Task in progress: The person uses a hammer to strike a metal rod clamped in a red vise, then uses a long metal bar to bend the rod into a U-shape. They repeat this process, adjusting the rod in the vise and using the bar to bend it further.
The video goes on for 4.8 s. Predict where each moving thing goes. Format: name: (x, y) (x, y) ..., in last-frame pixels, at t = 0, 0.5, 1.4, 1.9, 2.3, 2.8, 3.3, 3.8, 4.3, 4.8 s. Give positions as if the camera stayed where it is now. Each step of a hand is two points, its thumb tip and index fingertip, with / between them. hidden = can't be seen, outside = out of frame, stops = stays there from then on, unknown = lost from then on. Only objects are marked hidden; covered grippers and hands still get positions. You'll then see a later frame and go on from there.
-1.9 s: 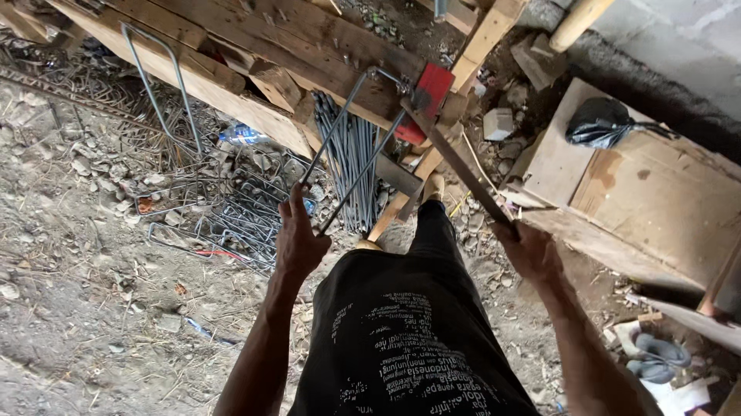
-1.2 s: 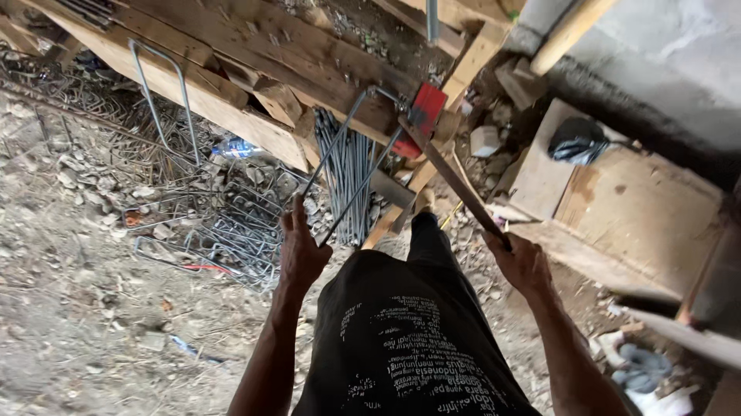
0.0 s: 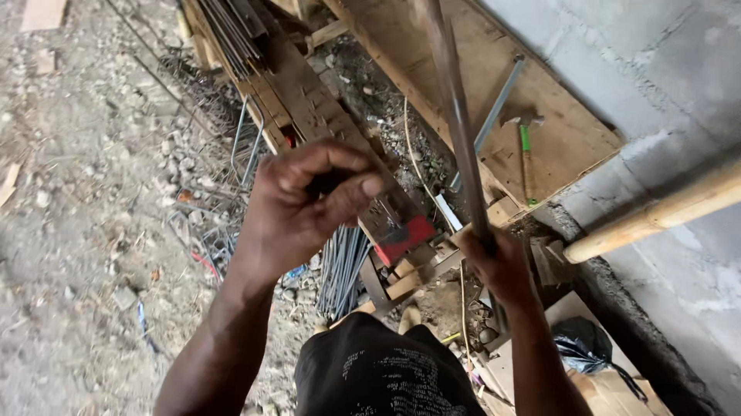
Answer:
long metal bending bar: (465, 156) (448, 127) (446, 171) (416, 206) (412, 201) (423, 214) (422, 223) (441, 198) (441, 180) (438, 179)
bent rebar stirrup: (382, 206) (438, 221) (360, 171) (359, 187) (351, 185) stops
left hand: (374, 188)/(375, 188) (470, 173)/(467, 166) (346, 189)/(334, 157) (348, 211)/(330, 183) (346, 212)/(324, 183) (352, 220)/(333, 197) (354, 219)/(335, 199) (363, 232)/(346, 219) (359, 233)/(344, 232) (425, 263)/(432, 280)
right hand: (460, 241)/(468, 257) (433, 201)/(457, 206) (420, 240)/(425, 223) (402, 243)/(410, 238) (407, 237)/(410, 230) (416, 251)/(429, 249) (416, 253)/(432, 248) (454, 217)/(462, 218) (449, 193)/(451, 181) (446, 193)/(451, 188)

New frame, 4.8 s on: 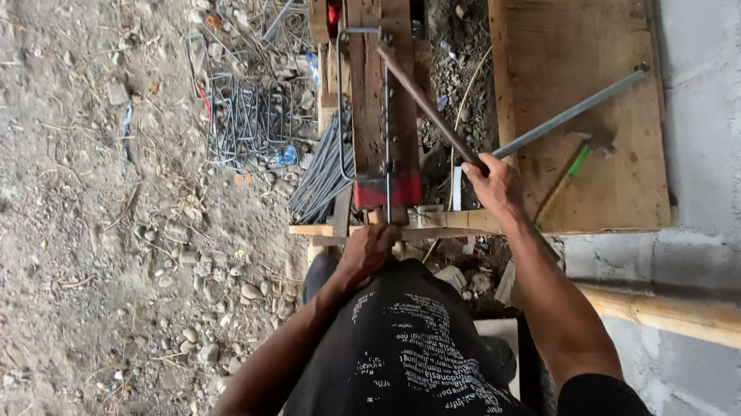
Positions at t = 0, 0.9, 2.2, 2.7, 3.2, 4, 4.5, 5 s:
long metal bending bar: (465, 153) (518, 205) (513, 229) (506, 232) (445, 296) (425, 307) (418, 313) (411, 331)
bent rebar stirrup: (365, 106) (365, 109) (374, 114) (368, 125) (360, 137) (367, 105) (362, 107) (363, 112)
left hand: (397, 228)/(395, 246) (400, 230)/(396, 241) (403, 239)/(359, 175) (406, 236)/(361, 169) (354, 216)/(359, 181) (340, 214)/(354, 179) (335, 216)/(349, 182) (333, 210)/(348, 180)
right hand: (463, 171)/(473, 169) (513, 205)/(542, 221) (501, 234)/(529, 247) (500, 236)/(522, 251) (442, 296)/(449, 316) (417, 306)/(426, 323) (415, 338)/(416, 361) (405, 338)/(405, 368)

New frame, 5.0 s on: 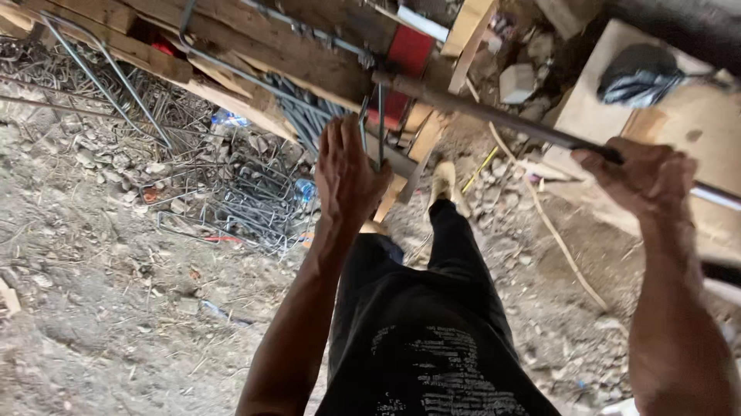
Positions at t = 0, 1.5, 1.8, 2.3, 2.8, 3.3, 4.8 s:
long metal bending bar: (567, 141) (532, 222) (525, 240) (526, 209) (548, 193) (508, 40) (340, 16)
bent rebar stirrup: (284, 58) (276, 51) (276, 58) (275, 50) (277, 50) (259, 25) (305, 143)
left hand: (383, 160)/(359, 123) (354, 146)/(356, 121) (354, 143)/(355, 119) (362, 151)/(357, 124) (303, 124)/(286, 99) (288, 41)/(286, 31) (271, 244)/(282, 231)
right hand: (575, 151)/(603, 170) (523, 234)/(548, 239) (510, 246)/(535, 267) (530, 231)/(555, 234) (560, 223)/(580, 245) (504, 133)/(510, 155) (399, 67)/(403, 65)

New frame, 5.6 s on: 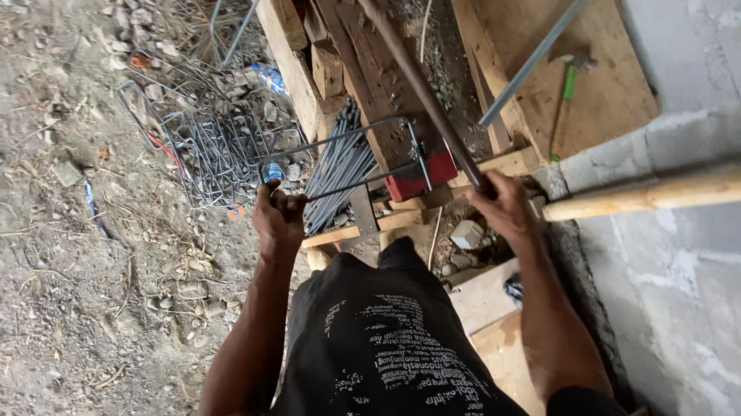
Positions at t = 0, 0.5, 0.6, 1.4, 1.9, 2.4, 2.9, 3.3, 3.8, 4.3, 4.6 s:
long metal bending bar: (440, 121) (446, 137) (437, 141) (547, 158) (559, 153) (559, 181) (545, 183) (507, 242) (505, 272) (492, 273) (459, 283)
left hand: (266, 186)/(276, 183) (261, 188)/(271, 185) (259, 191)/(269, 187) (254, 188)/(267, 186) (254, 189)/(267, 187) (253, 188)/(267, 186) (254, 184)/(267, 186) (258, 181)/(268, 183) (291, 206)/(279, 192) (267, 180)/(268, 188) (281, 201)/(279, 198)
right hand: (467, 187)/(476, 197) (464, 145)/(491, 155) (458, 146)/(484, 152) (562, 167)/(585, 168) (564, 165)/(577, 156) (559, 188)/(577, 189) (553, 195)/(572, 195) (517, 265)/(536, 274) (498, 271)/(508, 287) (486, 279)/(508, 289) (453, 299)/(467, 324)

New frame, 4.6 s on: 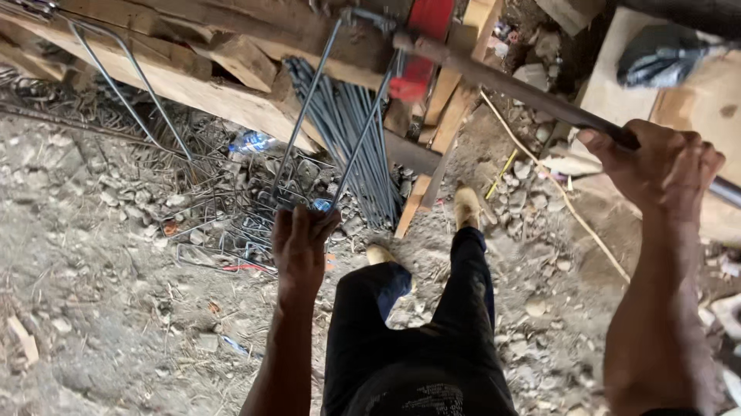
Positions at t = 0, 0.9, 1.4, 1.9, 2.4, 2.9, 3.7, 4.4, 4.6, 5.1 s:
long metal bending bar: (573, 116) (511, 215) (554, 158) (531, 148) (538, 121) (493, 132) (439, 138) (435, 174) (439, 178) (409, 165)
bent rebar stirrup: (336, 118) (329, 124) (303, 115) (304, 32) (316, 14) (364, 80) (239, 143) (175, 126) (190, 136) (209, 109)
left hand: (325, 216)/(320, 216) (288, 200)/(288, 197) (250, 178)/(272, 161) outside (211, 92)/(242, 68) (313, 194)/(312, 176) (291, 259)/(286, 262) (174, 196)/(170, 188) (182, 206)/(183, 205) (285, 272)/(287, 270)
right hand: (584, 135)/(627, 146) (502, 234)/(525, 252) (563, 211)/(571, 235) (556, 194)/(554, 230) (580, 138)/(592, 169) (539, 152)/(546, 172) (513, 156)/(532, 174) (482, 211)/(502, 230) (483, 215)/(506, 234) (451, 197)/(470, 215)

